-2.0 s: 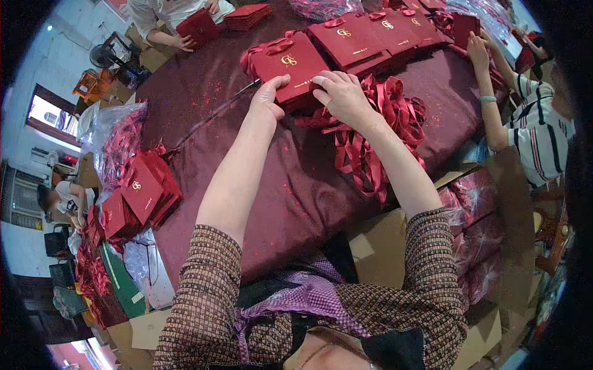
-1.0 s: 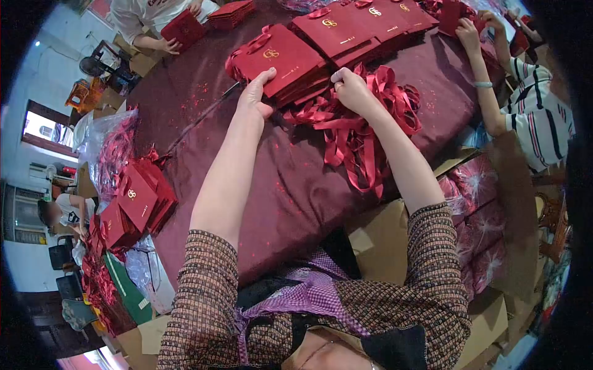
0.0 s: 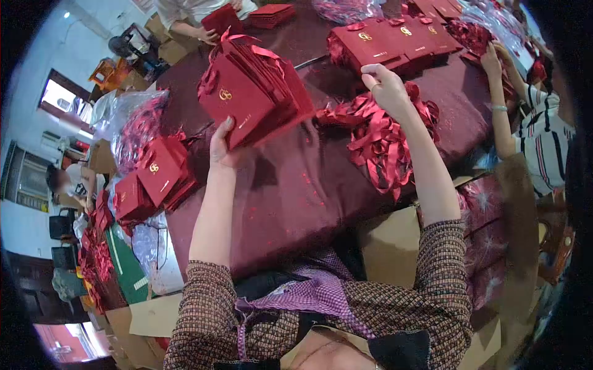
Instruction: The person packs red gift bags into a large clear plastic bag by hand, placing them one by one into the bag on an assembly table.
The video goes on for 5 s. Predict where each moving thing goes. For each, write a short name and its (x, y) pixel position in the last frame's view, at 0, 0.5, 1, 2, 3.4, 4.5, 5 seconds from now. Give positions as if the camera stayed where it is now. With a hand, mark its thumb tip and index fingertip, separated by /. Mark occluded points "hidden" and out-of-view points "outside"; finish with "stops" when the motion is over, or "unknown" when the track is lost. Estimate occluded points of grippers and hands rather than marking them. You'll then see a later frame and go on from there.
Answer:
stack of red gift bags: (252, 95) (226, 165) (219, 198) (223, 205) (223, 191) (217, 176) (224, 171)
left hand: (229, 119)/(236, 109) (203, 194)/(208, 171) (195, 226)/(205, 201) (200, 230)/(208, 206) (218, 234)/(188, 188) (209, 190)/(212, 174) (228, 220)/(210, 201)
right hand: (365, 75)/(364, 68) (252, 157)/(252, 99) (240, 134)/(232, 117) (259, 208)/(254, 210) (250, 199)/(252, 159) (209, 182)/(200, 140) (236, 167)/(229, 146)

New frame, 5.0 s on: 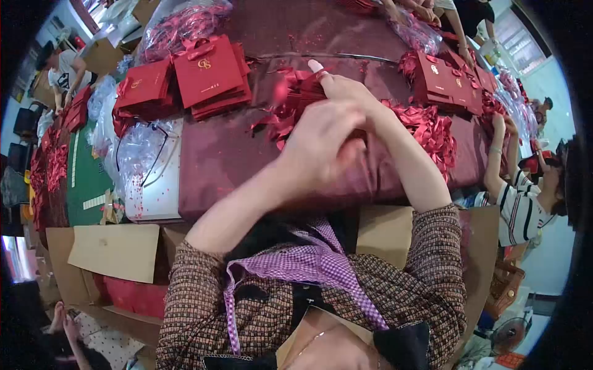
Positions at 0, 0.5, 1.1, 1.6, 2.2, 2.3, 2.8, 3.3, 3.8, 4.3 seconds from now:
stack of red gift bags: (306, 102) (318, 116) (317, 120) (325, 115) (326, 110) (324, 109) (334, 143) (325, 135) (291, 64) (291, 73)
left hand: (360, 144)/(363, 117) (305, 85)/(292, 68) (309, 76)/(291, 40) (313, 120)/(309, 87) (320, 130)/(313, 83) (316, 121)/(307, 82) (335, 141)/(336, 109) (325, 98)/(328, 69) (210, 32)/(208, 27) (299, 64)/(303, 48)
right hand: (323, 104)/(326, 83) (324, 118)/(325, 65) (323, 113)/(323, 70) (338, 120)/(330, 67) (342, 113)/(359, 93) (341, 110)/(359, 94) (370, 165)/(372, 99) (355, 131)/(348, 121) (304, 63)/(301, 63) (298, 71)/(297, 72)

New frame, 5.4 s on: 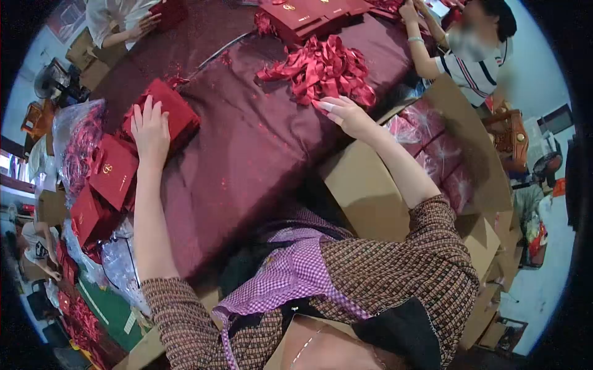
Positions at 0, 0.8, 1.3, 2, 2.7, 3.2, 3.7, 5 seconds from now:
stack of red gift bags: (295, 18) (295, 18) (295, 18) (291, 14) (259, 44) (232, 90) (247, 119) (223, 112)
left hand: (164, 113)/(157, 103) (222, 166)/(219, 153) (270, 20)/(277, 34) (296, 14)/(291, 22) (248, 39)/(245, 41) (226, 107)/(218, 97) (206, 119)/(230, 103) (254, 208)/(251, 193)
right hand: (330, 117)/(319, 105) (281, 74)/(272, 66) (336, 18)/(330, 13) (316, 20)/(312, 12) (327, 12)/(319, 18) (255, 79)/(256, 70) (278, 123)/(264, 106) (249, 110)/(231, 83)

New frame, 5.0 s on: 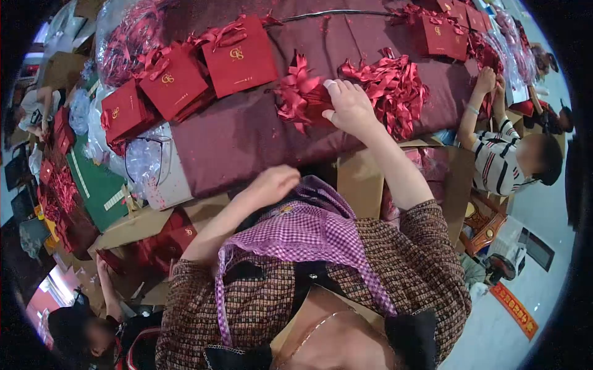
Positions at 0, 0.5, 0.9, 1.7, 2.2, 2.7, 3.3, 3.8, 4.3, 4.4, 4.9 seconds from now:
stack of red gift bags: (308, 97) (306, 100) (312, 95) (298, 101) (328, 100) (289, 154) (288, 156) (362, 13) (321, 39) (321, 42) (316, 39)
left hand: (295, 180)/(298, 169) (287, 210)/(287, 205) (261, 227)/(248, 223) (210, 252)/(213, 228) (248, 145)/(250, 118) (281, 138)/(269, 69) (254, 83)/(263, 83) (307, 80)/(309, 77) (327, 55)/(326, 41) (324, 50)/(324, 32) (313, 62)/(309, 20)
right hand: (329, 112)/(329, 85) (328, 110)/(329, 80) (329, 103)/(332, 70) (319, 107)/(318, 77) (356, 109)/(338, 95) (327, 158)/(311, 138) (327, 162)/(309, 151) (372, 21)/(369, 14) (315, 43)/(319, 36) (310, 46)/(314, 39) (311, 44)/(310, 39)

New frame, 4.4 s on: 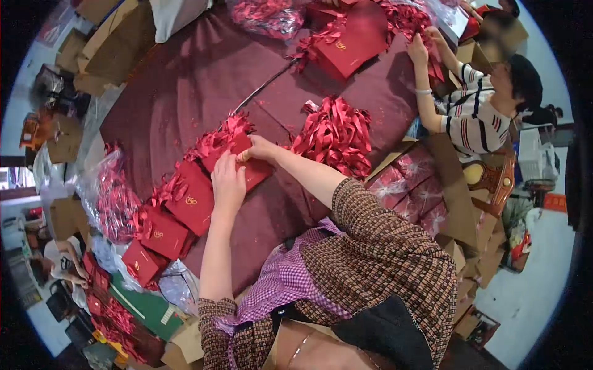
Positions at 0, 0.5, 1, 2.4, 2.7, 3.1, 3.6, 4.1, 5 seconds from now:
stack of red gift bags: (345, 51) (345, 51) (345, 51) (336, 50) (331, 52) (332, 52) (329, 55) (330, 81) (277, 235)
left hand: (242, 169)/(233, 154) (246, 174)/(220, 143) (237, 182)/(217, 148) (334, 63)/(334, 71) (333, 51)/(334, 61) (335, 56)/(335, 61) (325, 59)/(325, 61) (327, 78)/(319, 72) (237, 231)/(231, 217)
right hand: (238, 157)/(240, 144) (237, 158)/(235, 150) (236, 164)/(248, 133) (351, 51)/(347, 41) (348, 53)/(342, 44) (347, 53)/(342, 44) (345, 56)/(339, 47) (353, 78)/(337, 78) (310, 224)/(293, 223)

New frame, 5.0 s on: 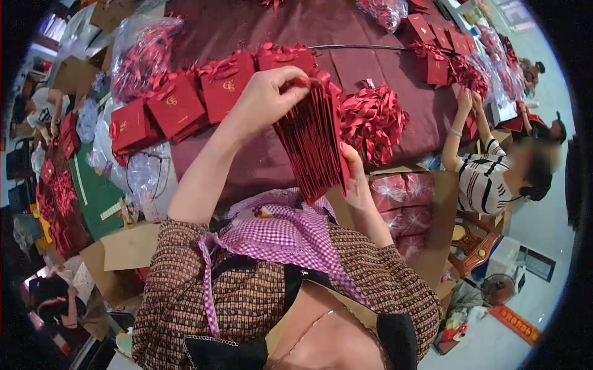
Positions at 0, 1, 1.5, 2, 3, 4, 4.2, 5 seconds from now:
stack of red gift bags: (313, 139) (291, 143) (275, 151) (269, 146) (258, 142) (328, 127) (339, 135) (361, 47)
left hand: (304, 93)/(305, 80) (271, 166)/(258, 125) (258, 164)/(261, 149) (265, 159)/(275, 151) (244, 157)/(244, 130) (234, 168)/(237, 157) (244, 161)/(249, 156) (297, 124)/(297, 115)
right hand: (344, 149)/(327, 142) (312, 167)/(316, 146) (279, 165)/(271, 150) (280, 162)/(275, 147) (279, 151)/(277, 138) (348, 134)/(335, 127) (359, 143)/(343, 136) (372, 50)/(371, 43)

